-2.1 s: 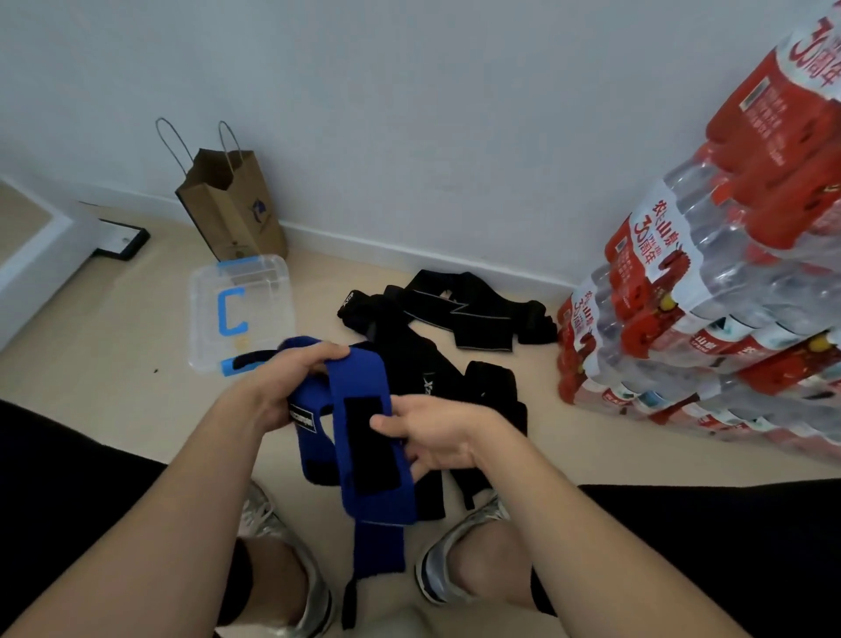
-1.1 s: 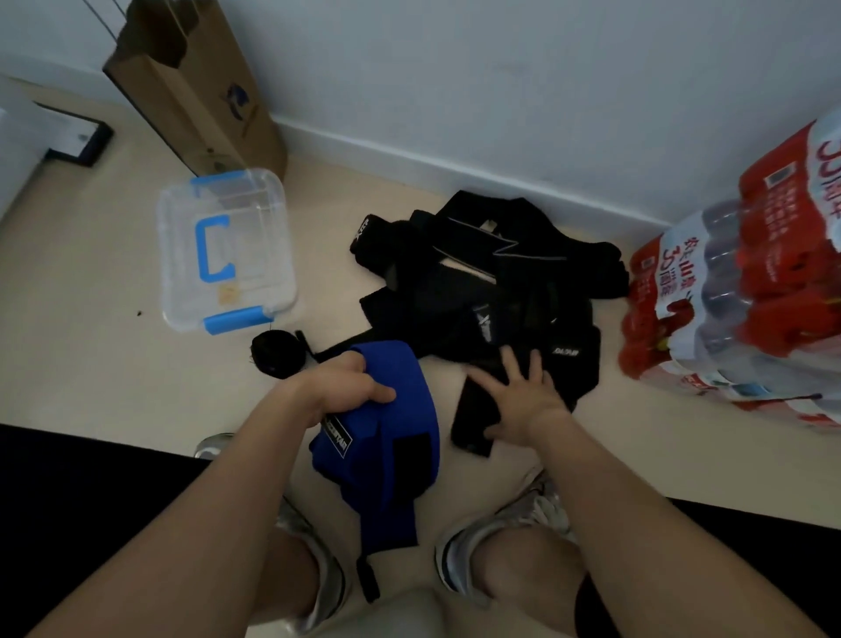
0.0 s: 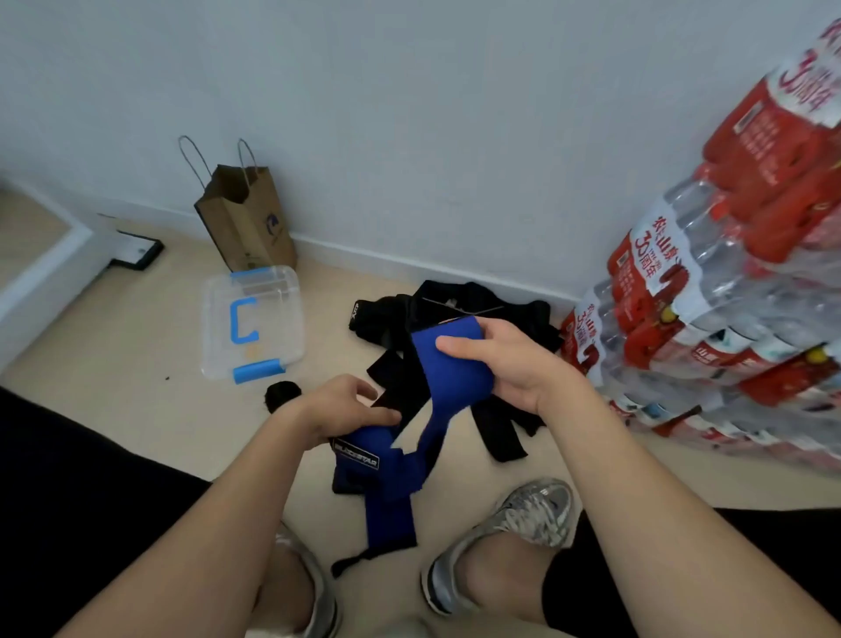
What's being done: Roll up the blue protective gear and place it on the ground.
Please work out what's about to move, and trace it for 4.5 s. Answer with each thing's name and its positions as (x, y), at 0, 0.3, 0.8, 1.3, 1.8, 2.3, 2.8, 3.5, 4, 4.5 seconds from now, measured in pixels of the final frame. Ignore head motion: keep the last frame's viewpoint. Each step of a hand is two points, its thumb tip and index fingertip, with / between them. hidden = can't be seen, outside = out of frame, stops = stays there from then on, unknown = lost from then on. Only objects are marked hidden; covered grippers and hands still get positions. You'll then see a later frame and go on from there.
blue wrist wrap: (374, 474) (370, 466) (381, 488) (355, 439) (374, 445) (390, 448) (382, 451) (365, 414) (381, 407) (394, 385)
blue wrist wrap: (451, 375) (463, 380) (466, 358) (484, 391) (479, 472) (464, 455) (501, 463) (439, 400) (440, 413) (433, 412)
left hand: (401, 421)/(385, 402) (389, 402)/(413, 374) (437, 396)/(441, 399) (393, 325)/(377, 359) (420, 389)/(422, 400) (445, 402)/(422, 370) (441, 426)/(437, 421) (433, 375)/(435, 372) (441, 360)/(443, 357) (419, 310)/(423, 324)
right hand: (435, 350)/(433, 335) (441, 310)/(441, 290) (493, 267)/(478, 266) (471, 355)/(477, 355) (441, 408)/(416, 403) (438, 379)/(416, 389) (456, 399)/(438, 393) (470, 357)/(478, 372) (460, 359)/(467, 370) (479, 387)/(459, 371)

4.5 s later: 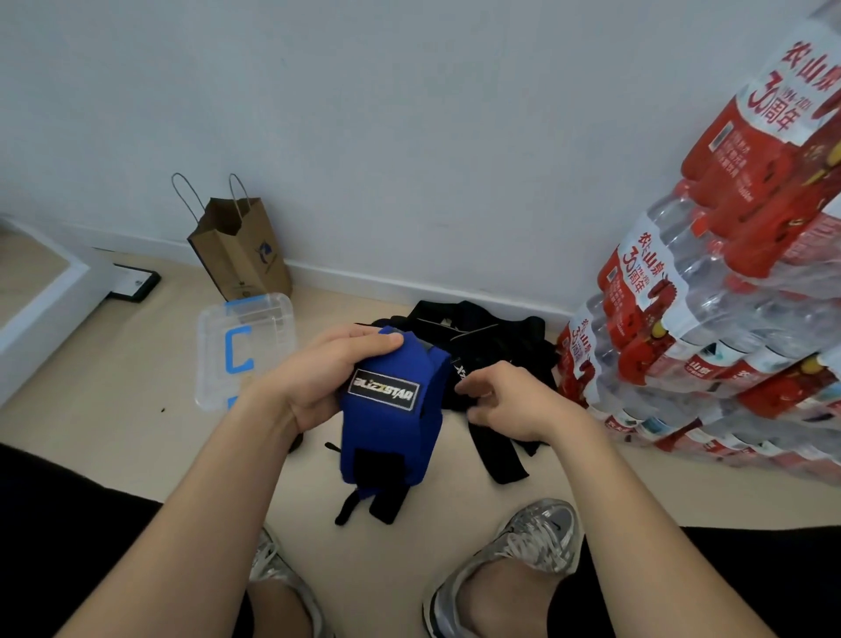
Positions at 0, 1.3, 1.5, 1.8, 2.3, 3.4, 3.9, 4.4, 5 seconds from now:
blue wrist wrap: (384, 414) (468, 389) (453, 414) (519, 323) (452, 335) (419, 218) (429, 219) (438, 200) (462, 211)
blue wrist wrap: (423, 441) (406, 443) (400, 441) (367, 478) (368, 488) (391, 402) (396, 405) (395, 394) (396, 409)
left hand: (406, 339)/(411, 352) (416, 355)/(437, 369) (388, 381)/(381, 407) (403, 425)/(383, 449) (371, 356)/(380, 393) (422, 139)/(418, 143) (421, 142)/(437, 134) (438, 82)/(442, 122) (467, 106)/(449, 139)
right hand: (472, 410)/(452, 395) (441, 334)/(432, 368) (450, 400)/(442, 411) (504, 345)/(488, 327) (443, 296)/(437, 298) (441, 128)/(440, 131) (446, 135)/(455, 157) (463, 121)/(471, 112) (486, 146)/(491, 130)

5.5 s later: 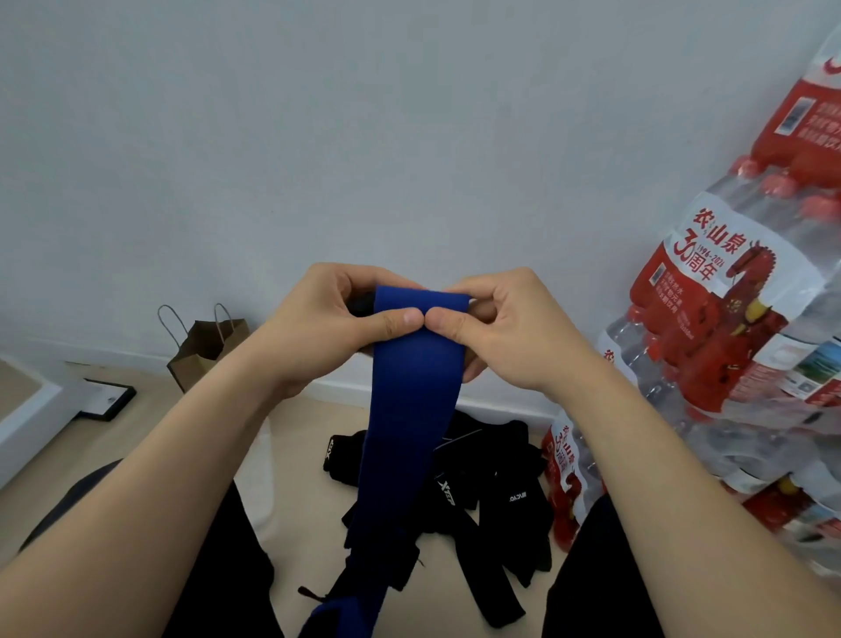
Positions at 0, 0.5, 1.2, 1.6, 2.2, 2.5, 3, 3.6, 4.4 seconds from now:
blue wrist wrap: (415, 368) (411, 363) (410, 360) (418, 363) (411, 351) (417, 357) (401, 363) (409, 340) (406, 319)
blue wrist wrap: (355, 599) (348, 584) (368, 584) (380, 586) (379, 582) (417, 587) (404, 589) (399, 540) (392, 498)
left hand: (413, 312)/(421, 296) (406, 307)/(415, 282) (404, 311)/(417, 301) (409, 333)/(408, 313) (398, 327)/(394, 297) (397, 351)/(349, 316) (399, 322)/(409, 304) (401, 320)/(415, 300) (395, 300)/(409, 295)
right hand: (436, 314)/(432, 318) (429, 311)/(424, 304) (420, 305)/(427, 288) (424, 281)/(425, 309) (421, 307)/(414, 288) (420, 318)/(414, 296) (422, 306)/(421, 298) (429, 284)/(420, 308) (420, 318)/(423, 286)

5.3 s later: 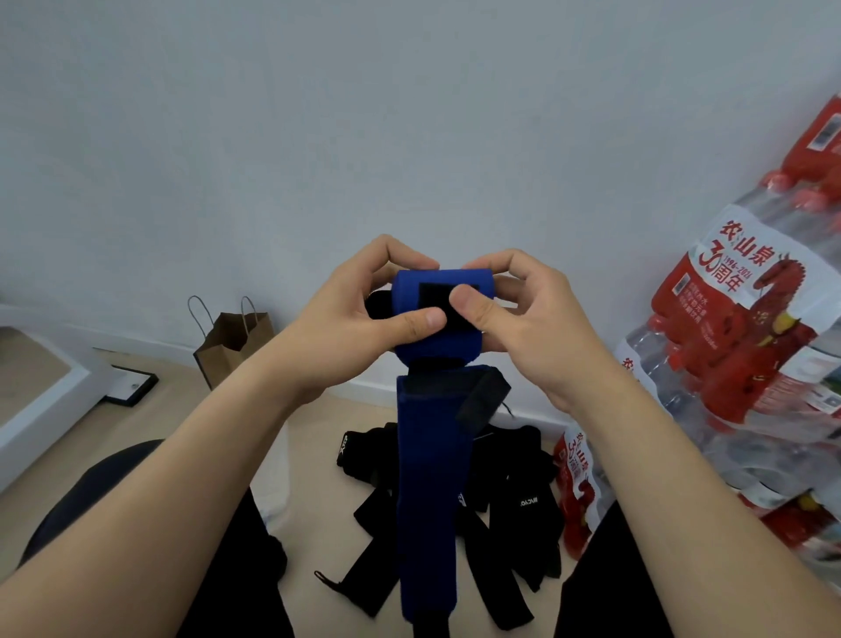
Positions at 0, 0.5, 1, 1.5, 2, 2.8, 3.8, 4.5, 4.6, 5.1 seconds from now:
blue wrist wrap: (440, 305) (407, 279) (433, 283) (442, 284) (442, 291) (446, 294) (456, 263) (439, 272) (444, 273) hidden
blue wrist wrap: (428, 487) (412, 421) (429, 427) (436, 434) (438, 416) (430, 417) (438, 375) (424, 348) (424, 351) (439, 351)
left hand: (432, 313)/(426, 281) (407, 279)/(407, 268) (429, 290)/(437, 280) (436, 295)/(438, 271) (426, 309)/(438, 278) (434, 281)/(457, 295) (450, 255)/(451, 257) (427, 246)/(435, 259) (434, 257)/(435, 251) (439, 289)/(434, 253)
right hand: (454, 291)/(465, 282) (491, 322)/(456, 290) (444, 305)/(505, 315) (455, 321)/(443, 325) (457, 288)/(448, 279) (448, 329)/(456, 276) (468, 266)/(467, 249) (454, 245)/(447, 264) (460, 253)/(451, 271) (460, 253)/(453, 268)

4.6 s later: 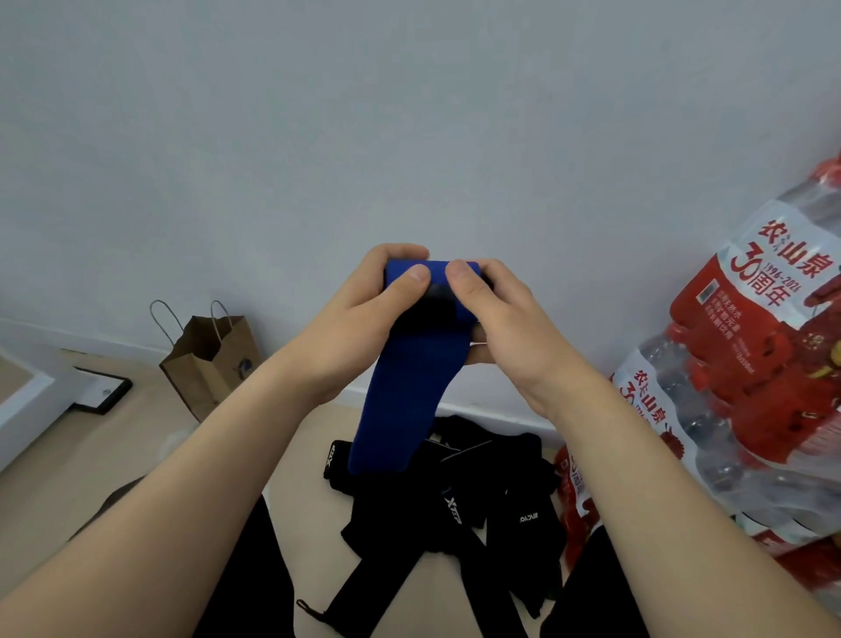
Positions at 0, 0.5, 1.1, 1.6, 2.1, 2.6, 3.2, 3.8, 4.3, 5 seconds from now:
blue wrist wrap: (410, 381) (427, 383) (437, 356) (425, 336) (427, 294) (431, 304) (441, 329) (441, 374) (385, 527) outside
left hand: (421, 270)/(424, 259) (428, 308)/(422, 264) (429, 320)/(419, 267) (429, 300)/(419, 256) (416, 276)/(423, 257) (416, 268)/(435, 275) (454, 334)/(446, 302) (453, 393)/(449, 335) (392, 570)/(379, 510) outside/(231, 635)
right hand: (453, 263)/(443, 283) (453, 264)/(445, 280) (449, 278)/(457, 266) (453, 275)/(433, 277) (464, 305)/(448, 260) (439, 307)/(442, 282) (448, 306)/(450, 289) (442, 325)/(443, 352) (420, 461)/(396, 490) (431, 622)/(426, 618)

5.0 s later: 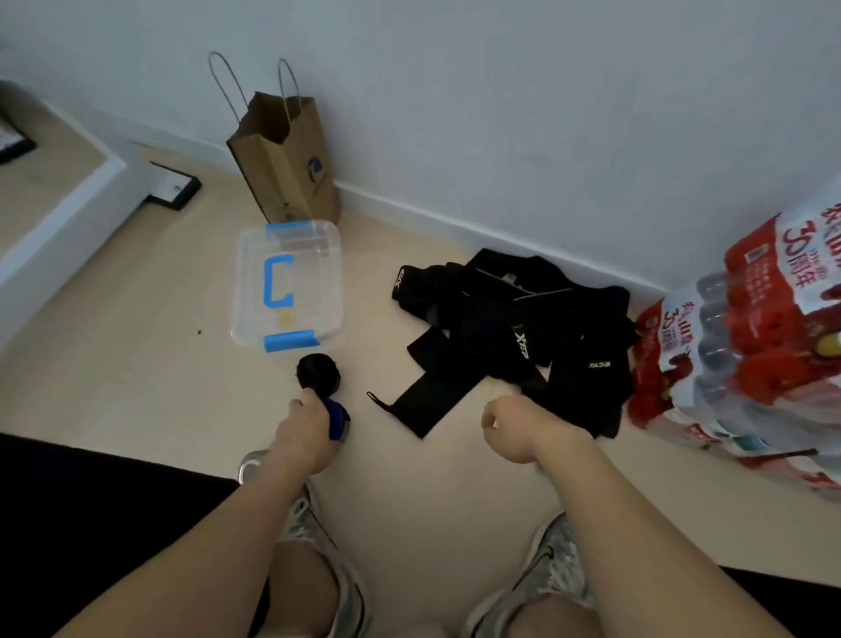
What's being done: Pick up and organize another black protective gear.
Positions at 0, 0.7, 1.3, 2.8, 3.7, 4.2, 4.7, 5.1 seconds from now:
blue wrist wrap: (334, 418) (330, 401) stops
black strap with thumb hole: (528, 381) (523, 417) (472, 463) (448, 476) (492, 468) stops
black glove with white logo: (589, 379) (589, 379) (589, 379) (578, 399) (536, 375) (539, 349) (540, 368) (516, 396)
left hand: (339, 435)/(312, 406) (430, 436)/(431, 423) (469, 411)/(478, 427) (409, 440)/(414, 432) (537, 429)/(512, 365) (553, 390)/(557, 404) (534, 410)/(535, 363) (543, 373)/(530, 371)
right hand: (497, 427)/(489, 425) (512, 482)/(519, 444) (481, 458)/(457, 445) (531, 458)/(527, 461) (561, 368)/(546, 365) (579, 356)/(569, 342) (577, 369)/(566, 346) (553, 382)/(528, 365)

